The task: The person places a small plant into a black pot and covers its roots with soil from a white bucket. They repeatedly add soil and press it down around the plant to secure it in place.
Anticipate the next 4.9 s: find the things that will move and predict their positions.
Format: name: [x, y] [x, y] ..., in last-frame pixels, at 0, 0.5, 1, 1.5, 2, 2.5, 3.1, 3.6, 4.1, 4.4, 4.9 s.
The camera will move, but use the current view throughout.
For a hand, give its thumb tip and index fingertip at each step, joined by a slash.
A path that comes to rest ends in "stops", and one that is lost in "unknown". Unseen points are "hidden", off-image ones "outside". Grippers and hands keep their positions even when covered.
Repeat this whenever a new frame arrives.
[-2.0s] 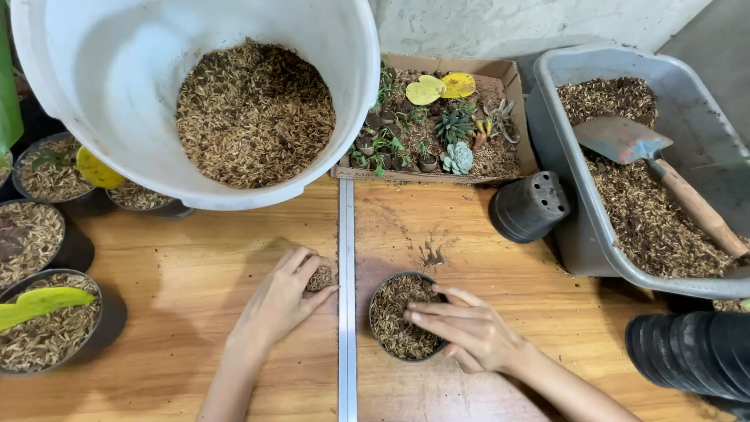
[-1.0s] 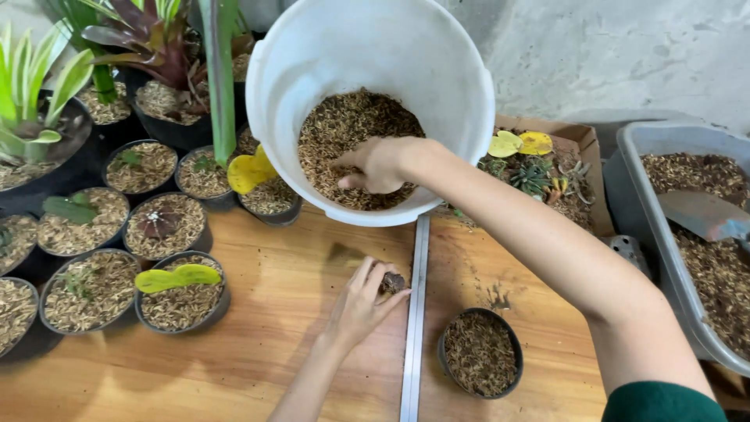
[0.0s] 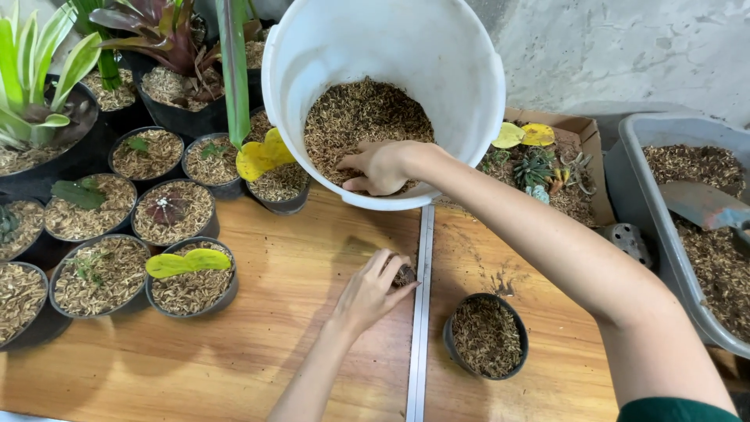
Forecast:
small dark round cactus: [402, 277] [401, 276] [401, 275] [402, 275] [402, 276] [402, 277] [404, 278] [402, 276] [452, 297] stops
left hand: [414, 284]/[408, 265] [413, 284]/[408, 263] [412, 282]/[406, 263] [415, 283]/[404, 265] [416, 285]/[406, 264] [412, 285]/[406, 267] [417, 288]/[407, 265] [416, 286]/[406, 265] [469, 316]/[448, 288] [461, 316]/[442, 289] [461, 314]/[442, 290]
right hand: [342, 183]/[344, 166] [351, 188]/[351, 168] [359, 172]/[359, 166] [399, 147]/[387, 131] [456, 176]/[448, 180] [496, 312]/[482, 312] [511, 377]/[473, 339] [503, 382]/[469, 330] [519, 416]/[482, 346] [508, 395]/[476, 321] outside/[487, 365]

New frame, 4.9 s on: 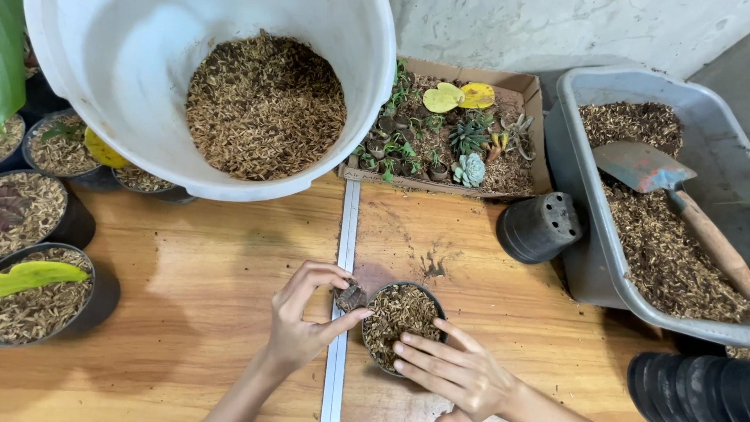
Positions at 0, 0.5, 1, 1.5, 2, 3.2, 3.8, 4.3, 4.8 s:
small dark round cactus: [350, 297] [349, 297] [350, 300] [352, 301] [352, 298] [348, 298] [350, 299] [405, 334] [407, 329]
left hand: [367, 313]/[345, 288] [367, 314]/[343, 286] [368, 317]/[346, 289] [370, 317]/[348, 291] [370, 317]/[346, 289] [367, 314]/[342, 288] [369, 315]/[344, 289] [415, 362]/[406, 333] [412, 354]/[406, 326]
right hand: outside/[398, 365] [412, 396]/[388, 312] [437, 420]/[408, 340] [458, 335]/[460, 329] [420, 372]/[406, 337] [384, 361]/[380, 351] [416, 372]/[401, 329] [470, 372]/[439, 330] [472, 364]/[440, 333]

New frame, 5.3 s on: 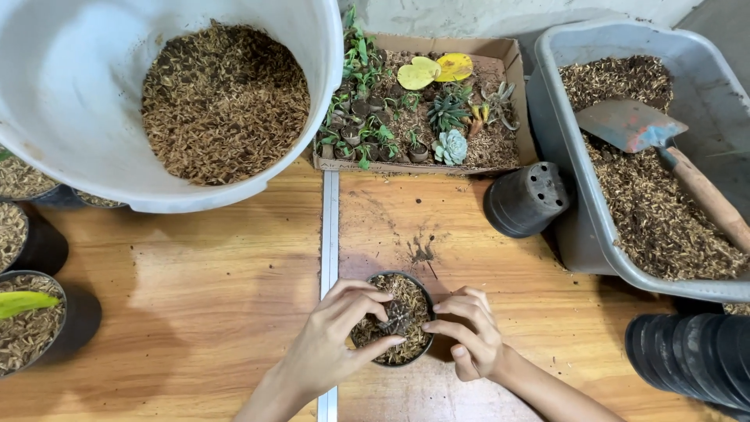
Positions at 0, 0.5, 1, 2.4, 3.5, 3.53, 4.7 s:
small dark round cactus: [394, 316] [398, 316] [390, 304] [356, 293] [394, 315] stops
left hand: [403, 343]/[381, 320] [402, 341]/[392, 315] [392, 324]/[379, 294] [357, 310]/[333, 283] [398, 338]/[390, 313] [398, 338]/[390, 314] [376, 349]/[375, 295]
right hand: [459, 350]/[428, 325] [457, 349]/[428, 325] [453, 355]/[422, 325] [420, 374]/[392, 306] [475, 377]/[437, 326] [474, 376]/[438, 326] [429, 327]/[386, 284]

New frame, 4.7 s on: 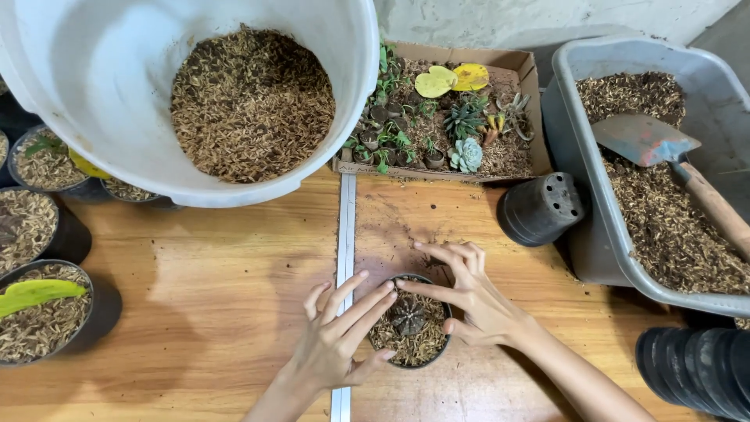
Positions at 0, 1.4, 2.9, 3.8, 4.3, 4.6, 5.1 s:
left hand: [393, 350]/[392, 296] [399, 353]/[389, 304] [392, 354]/[386, 285] [369, 337]/[385, 277] [350, 331]/[385, 277] [373, 360]/[387, 300] [381, 361]/[391, 298]
right hand: [447, 329]/[403, 287] [193, 152]/[214, 119] [266, 110]/[264, 104] [381, 305]/[364, 294] [424, 298]/[401, 277] [439, 311]/[412, 277] [439, 312]/[420, 270]

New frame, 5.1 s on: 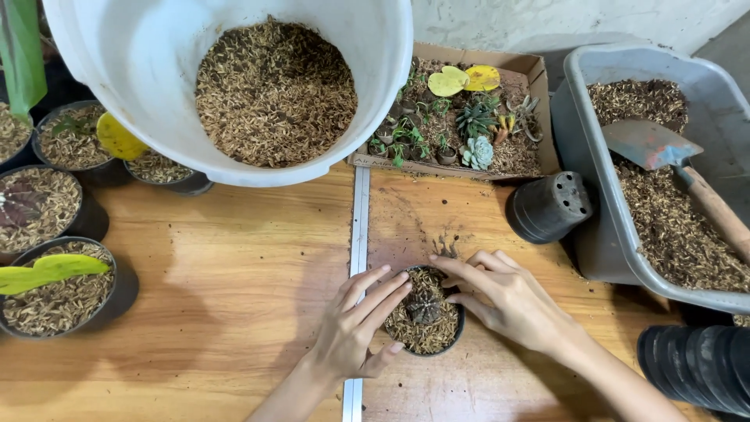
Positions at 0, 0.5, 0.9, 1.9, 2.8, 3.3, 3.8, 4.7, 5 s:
left hand: [400, 345]/[408, 287] [406, 350]/[413, 285] [406, 355]/[415, 285] [404, 352]/[404, 278] [419, 364]/[401, 272] [418, 358]/[400, 272] [406, 386]/[424, 339] [407, 381]/[420, 343] [405, 387]/[416, 340]
right hand: [454, 302]/[438, 260] [467, 275]/[451, 235] [433, 142]/[423, 128] [265, 121]/[259, 105] [432, 309]/[414, 290] [438, 353]/[415, 336] [458, 342]/[441, 331] [449, 255]/[440, 250] [276, 159]/[271, 136]

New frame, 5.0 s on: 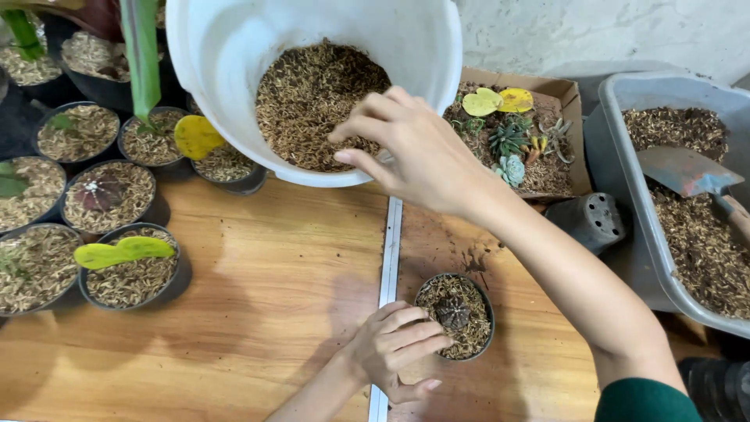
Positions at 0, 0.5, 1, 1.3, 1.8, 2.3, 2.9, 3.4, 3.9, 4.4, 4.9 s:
left hand: [436, 383]/[448, 340] [433, 379]/[437, 341] [439, 348]/[420, 318] [438, 349]/[422, 309] [438, 362]/[438, 264] [442, 377]/[428, 287] [447, 381]/[430, 288] [448, 387]/[460, 298] [433, 372]/[438, 310] [426, 353]/[431, 307] [415, 358]/[423, 325]
right hand: [338, 161]/[333, 142] [314, 171]/[309, 153] [332, 166]/[314, 144] [328, 144]/[327, 138] [404, 152]/[386, 134] [461, 290]/[451, 278] [493, 310]/[468, 284] [495, 352]/[492, 300] [498, 334]/[482, 284] [457, 299]/[452, 253] [456, 289]/[456, 237]

